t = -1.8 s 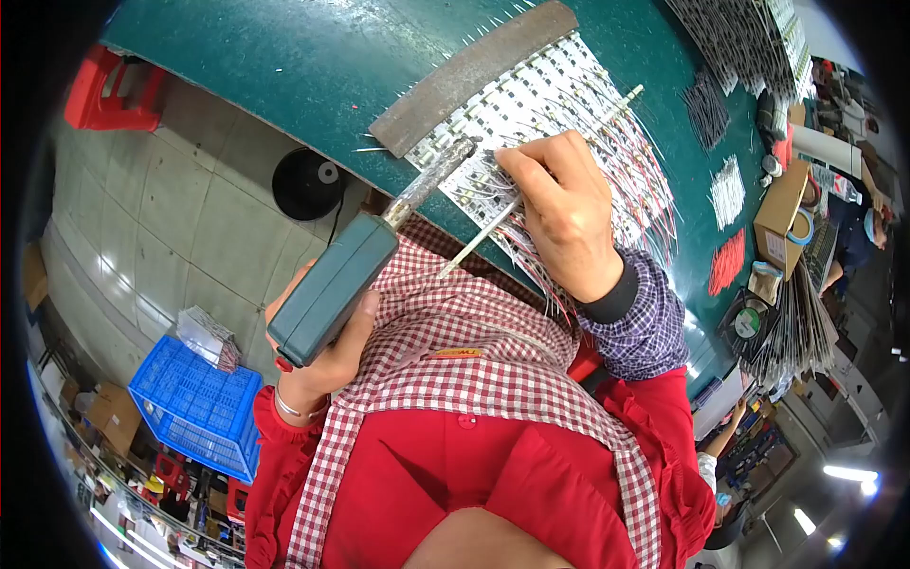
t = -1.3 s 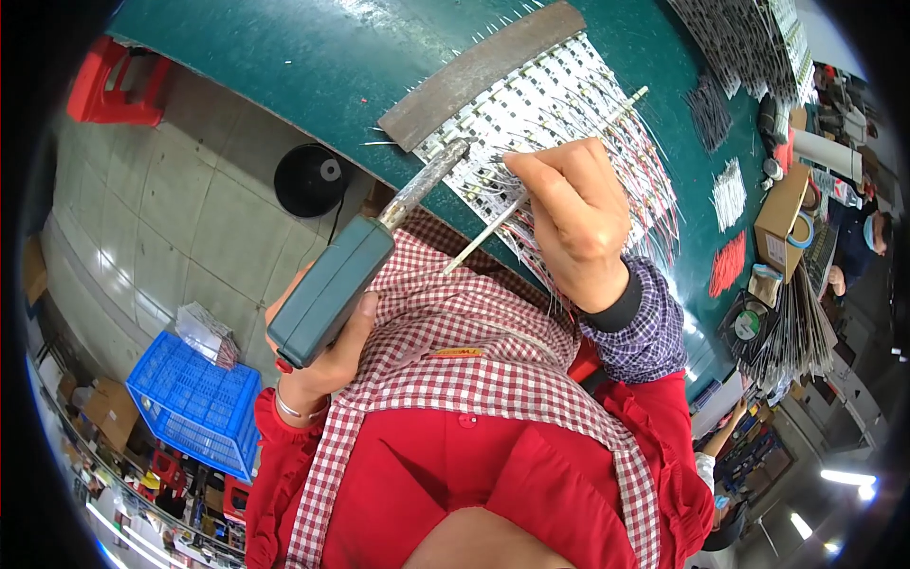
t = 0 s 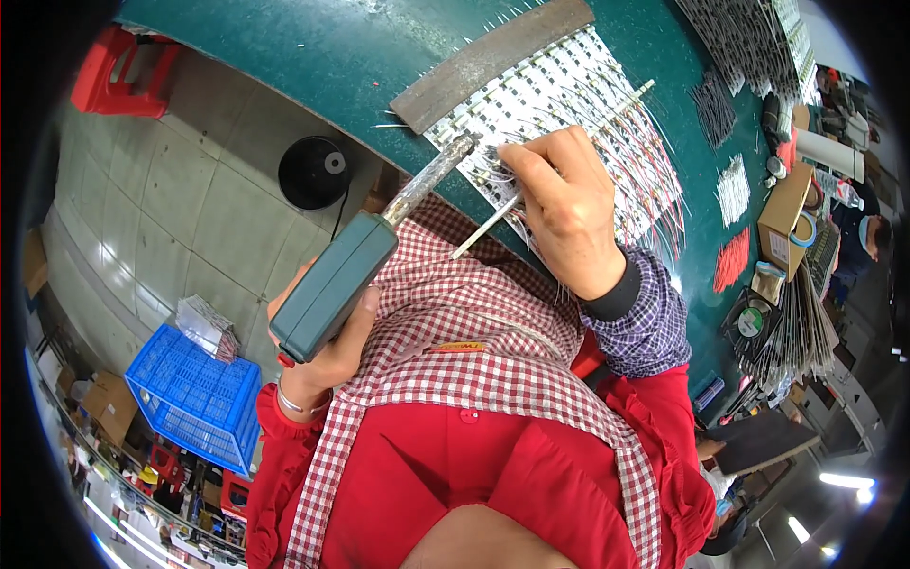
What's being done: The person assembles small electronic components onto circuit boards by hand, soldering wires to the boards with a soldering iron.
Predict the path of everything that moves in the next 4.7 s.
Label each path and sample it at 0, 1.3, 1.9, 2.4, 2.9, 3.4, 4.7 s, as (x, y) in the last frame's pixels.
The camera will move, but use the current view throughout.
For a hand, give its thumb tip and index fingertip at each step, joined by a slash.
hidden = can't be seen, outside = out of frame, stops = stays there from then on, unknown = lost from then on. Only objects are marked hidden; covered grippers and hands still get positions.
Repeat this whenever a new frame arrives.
dark green soldering gun: (348, 269) (354, 277) (315, 255) (276, 162) outside outside (240, 52)
thin black wires: (493, 151) (477, 161) hidden hidden hidden hidden hidden
white circuit board panel with wires: (557, 142) (557, 142) (557, 142) (557, 142) (557, 142) (562, 147) (566, 167)
flat rusty metal bar: (491, 60) (491, 60) (491, 60) (491, 60) (491, 60) (492, 36) (486, 60)
long thin pale strip: (555, 166) (555, 166) (555, 166) (555, 166) (555, 166) (565, 143) (571, 166)
left hand: (368, 298)/(355, 270) (368, 304)/(355, 283) (343, 290)/(329, 251) (317, 206)/(294, 153) outside (390, 7)/outside (258, 126)/(277, 72)
right hand: (529, 177)/(515, 156) (511, 183)/(492, 161) (528, 195)/(509, 171) (699, 143)/(701, 135) (580, 186)/(577, 167) (574, 205)/(577, 183) (717, 169)/(717, 166)

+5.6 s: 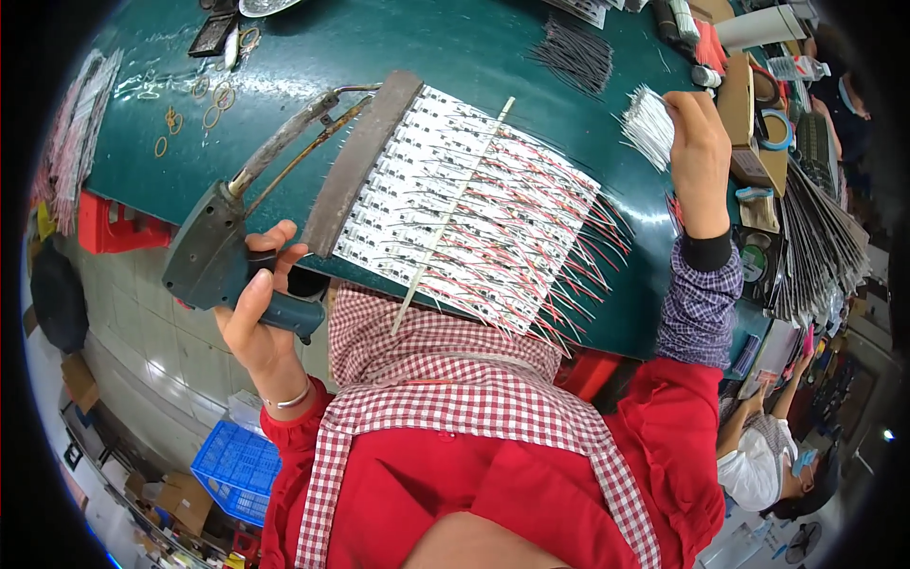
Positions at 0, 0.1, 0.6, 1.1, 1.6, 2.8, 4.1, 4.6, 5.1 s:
dark green soldering gun: (216, 239) (213, 240) (253, 216) (347, 195) (367, 198) (369, 206) (352, 229) (362, 231) (339, 245)
small bunch of white wires: (660, 102) (621, 93) (488, 93) (467, 114) (471, 118) (473, 121) (462, 134) stops
left hand: (260, 275)/(239, 219) (258, 278)/(239, 223) (292, 254)/(270, 203) (368, 232)/(357, 213) (383, 234)/(371, 218) (384, 243)/(374, 223) (373, 262)/(363, 244) (376, 265)/(367, 245) (364, 284)/(353, 246)
right hand: (675, 113)/(669, 101) (647, 108)/(641, 99) (530, 100)/(507, 87) (507, 136)/(484, 113) (507, 144)/(487, 116) (510, 145)/(489, 117) (495, 160)/(478, 130) stops

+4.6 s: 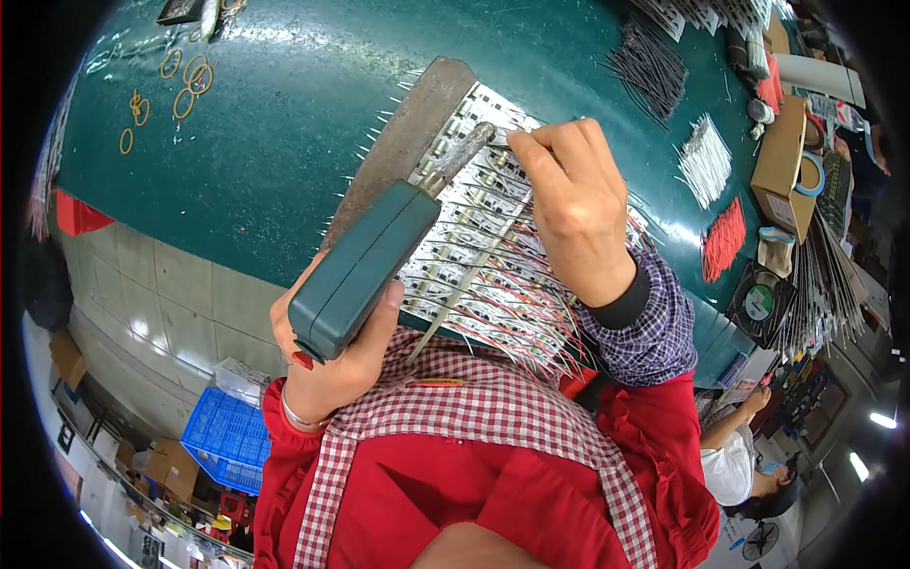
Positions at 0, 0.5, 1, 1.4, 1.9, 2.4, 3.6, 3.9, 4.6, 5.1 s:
dark green soldering gun: (375, 252) (347, 268) (355, 278) (363, 278) (341, 294) (350, 300) (341, 317) (353, 317) (340, 327) (342, 327)
small bunch of white wires: (502, 138) (503, 140) (490, 156) (492, 159) (494, 161) (479, 176) (470, 193) stops
left hand: (393, 294)/(382, 271) (378, 313)/(365, 271) (378, 314)/(369, 295) (383, 316)/(373, 295) (379, 324)/(364, 305) (374, 333)/(361, 310) (369, 347)/(357, 324) (374, 347)/(365, 326) (372, 352)/(356, 331) (368, 353)/(355, 335)
right hand: (535, 171)/(525, 138) (535, 172)/(528, 140) (524, 189)/(513, 158) unknown

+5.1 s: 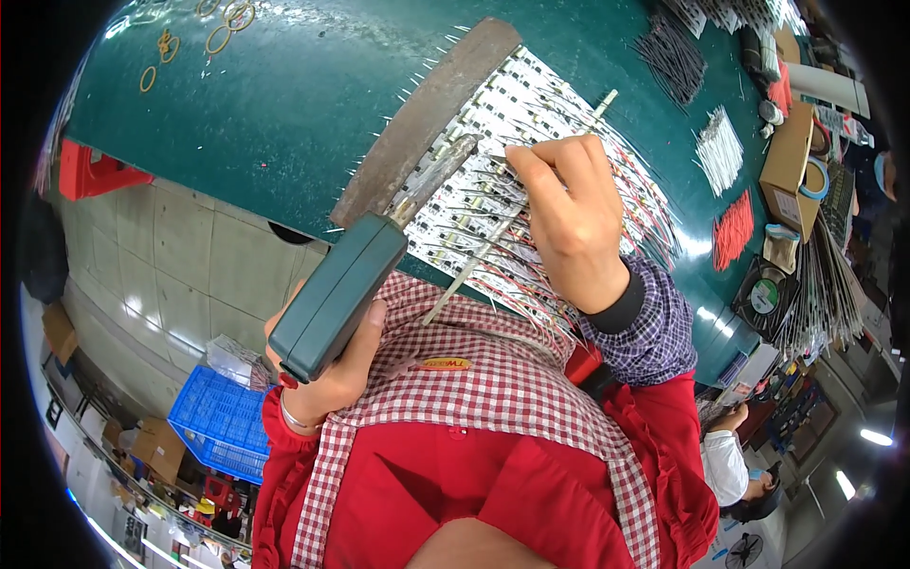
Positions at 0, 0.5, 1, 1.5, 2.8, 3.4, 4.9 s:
dark green soldering gun: (350, 279) (372, 264) (325, 269) (336, 277) (350, 282) (369, 274) (366, 286)
small bunch of white wires: (499, 151) (496, 145) (496, 144) (493, 159) (491, 158) (491, 160) (485, 173)
right hand: (531, 184)/(522, 154) (526, 182)/(514, 146) (530, 183)/(514, 147) (528, 195)/(514, 158) (526, 193)/(511, 160) (524, 194)/(508, 161) (515, 205)/(502, 176)

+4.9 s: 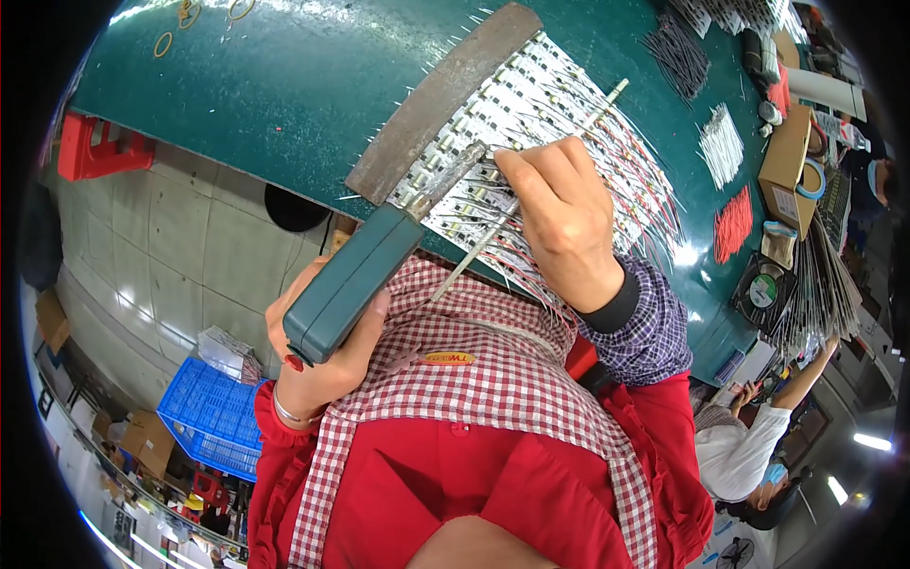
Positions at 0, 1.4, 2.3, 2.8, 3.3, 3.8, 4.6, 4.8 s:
dark green soldering gun: (364, 266) (355, 278) (347, 282) (353, 285) (363, 288) (350, 293) (360, 299) (363, 295)
small bunch of white wires: (492, 154) (485, 165) (487, 164) (482, 177) (483, 176) (483, 176) (477, 188) (477, 187)
left hand: (378, 302)/(370, 281) (370, 309)/(361, 287) (370, 312)/(358, 290) (372, 314)/(360, 291) (376, 316)/(365, 297) (371, 319)/(360, 296) (373, 323)/(364, 304) (374, 321)/(364, 304)
right hand: (521, 189)/(510, 157) (513, 187)/(500, 169) (519, 195)/(506, 171) (515, 200)/(499, 180) unknown

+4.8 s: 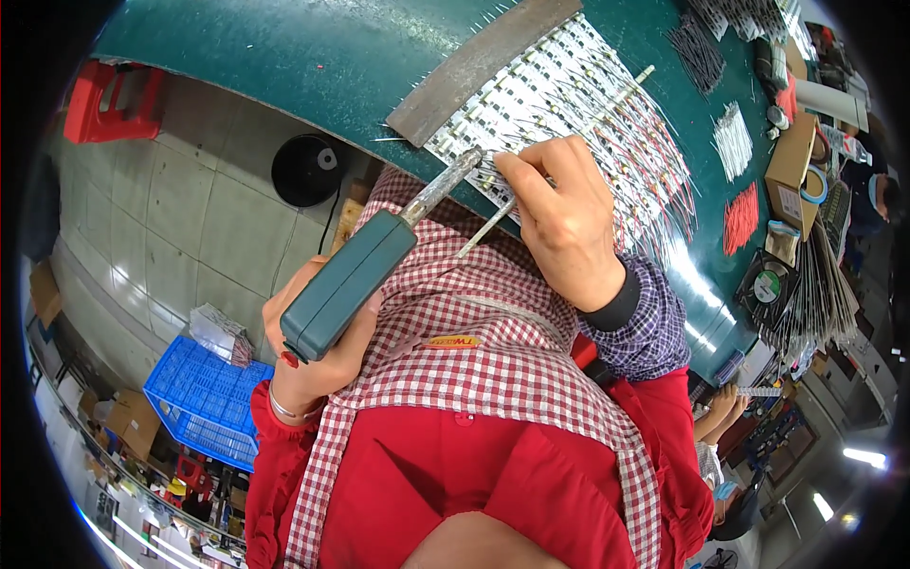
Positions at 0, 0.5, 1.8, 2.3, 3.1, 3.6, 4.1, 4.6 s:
dark green soldering gun: (360, 269) (342, 276) (340, 271) (343, 273) (353, 273) (185, 316) (343, 262) (334, 266)
small bunch of white wires: (491, 158) (490, 157) (491, 154) (484, 168) (480, 166) (476, 162) stops
left hand: (370, 299)/(360, 278) (363, 302)/(352, 277) (368, 296)/(355, 275) (366, 299)/(356, 280) (368, 302)/(359, 279) (242, 314)/(207, 283) (362, 296)/(352, 277) (360, 299)/(350, 277)

